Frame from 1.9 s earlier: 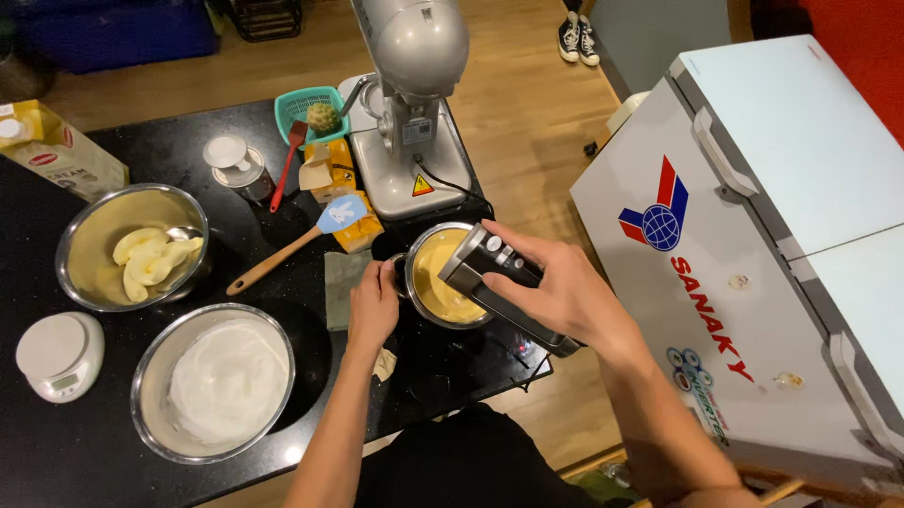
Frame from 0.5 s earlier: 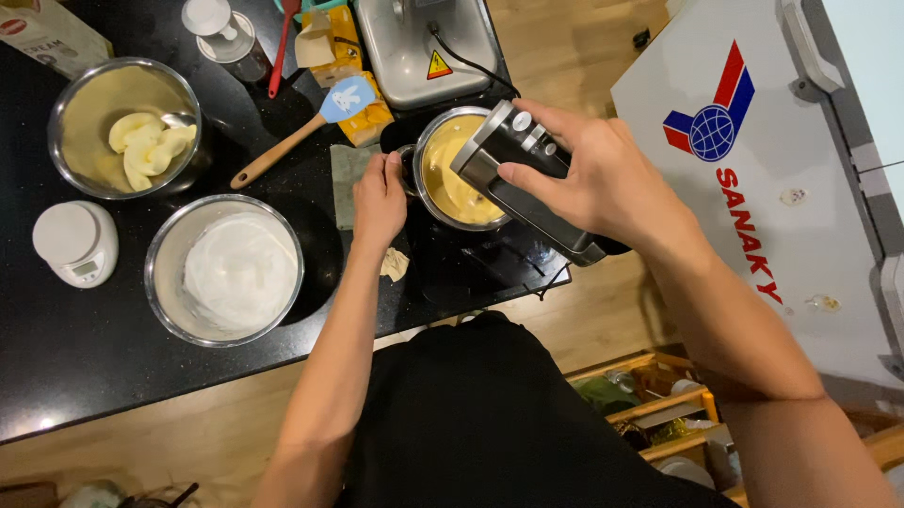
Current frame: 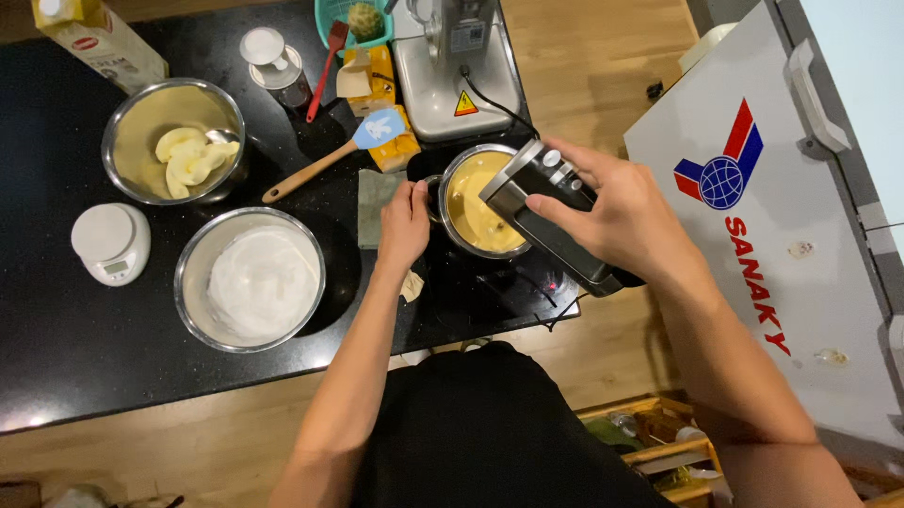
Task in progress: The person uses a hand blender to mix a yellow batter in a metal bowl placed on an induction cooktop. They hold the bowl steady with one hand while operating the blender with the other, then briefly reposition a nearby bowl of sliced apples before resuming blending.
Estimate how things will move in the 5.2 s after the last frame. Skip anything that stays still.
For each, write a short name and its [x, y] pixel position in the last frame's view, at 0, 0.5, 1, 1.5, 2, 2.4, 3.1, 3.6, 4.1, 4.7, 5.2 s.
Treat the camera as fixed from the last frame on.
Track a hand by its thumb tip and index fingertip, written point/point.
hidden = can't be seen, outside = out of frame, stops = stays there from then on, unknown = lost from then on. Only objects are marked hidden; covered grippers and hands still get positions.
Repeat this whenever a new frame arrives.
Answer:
black and silver electric hand mixer: [554, 214] [549, 215] [548, 214] [551, 207] [539, 208] [549, 209] [545, 214] [543, 214] [543, 213] [531, 217] [516, 172]
right hand: [534, 204]/[544, 141] [527, 203]/[536, 141] [529, 208]/[538, 143] [532, 200]/[539, 136] [521, 203]/[528, 142] [527, 201]/[531, 135] [532, 205]/[537, 144] [527, 206]/[530, 142] [527, 206]/[532, 142] [516, 212]/[514, 146] [497, 161]/[503, 98]

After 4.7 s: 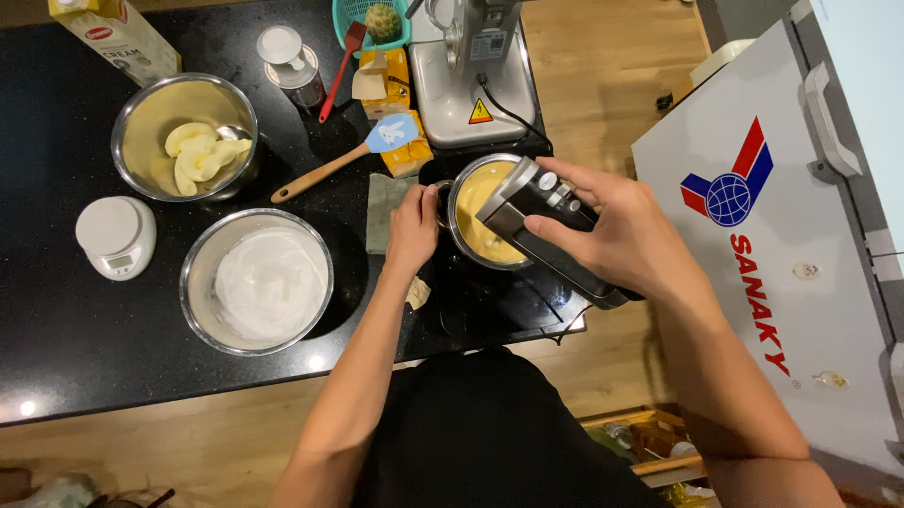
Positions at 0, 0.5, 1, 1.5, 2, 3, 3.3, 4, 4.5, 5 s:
black and silver electric hand mixer: [551, 231] [536, 184] [562, 221] stops
right hand: [535, 226]/[537, 159] [518, 173]/[527, 109] [542, 207]/[556, 148] [541, 212]/[559, 154] [542, 213]/[557, 154] [539, 214]/[554, 156] [539, 216]/[552, 157] [545, 217]/[557, 157] stops

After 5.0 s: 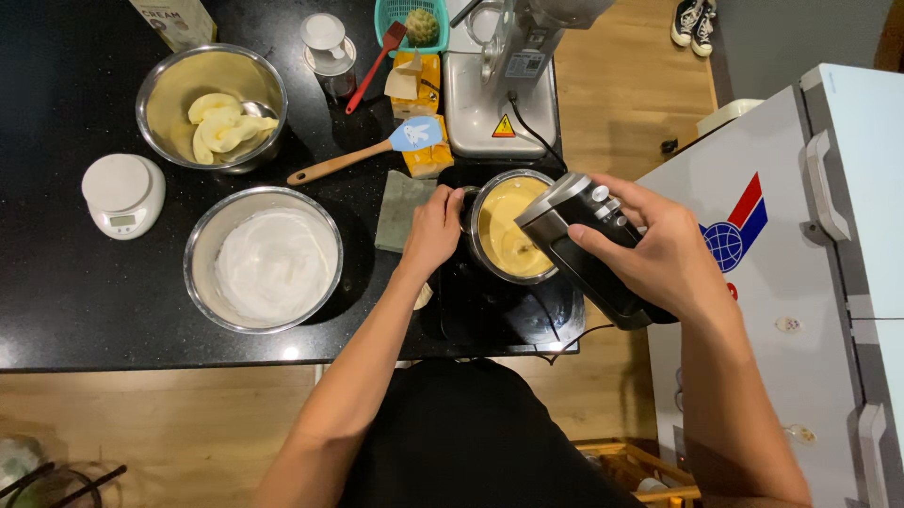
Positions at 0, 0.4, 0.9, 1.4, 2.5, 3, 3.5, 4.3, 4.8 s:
black and silver electric hand mixer: [590, 247] [590, 249] [587, 249] [588, 249] [571, 211] [594, 248] stops
right hand: [575, 233]/[593, 177] [569, 235]/[588, 180] [570, 236]/[590, 180] [571, 236]/[592, 181] [549, 193]/[575, 137] [569, 238]/[594, 186] [574, 239]/[593, 185] [567, 233]/[588, 181] [569, 232]/[588, 178]

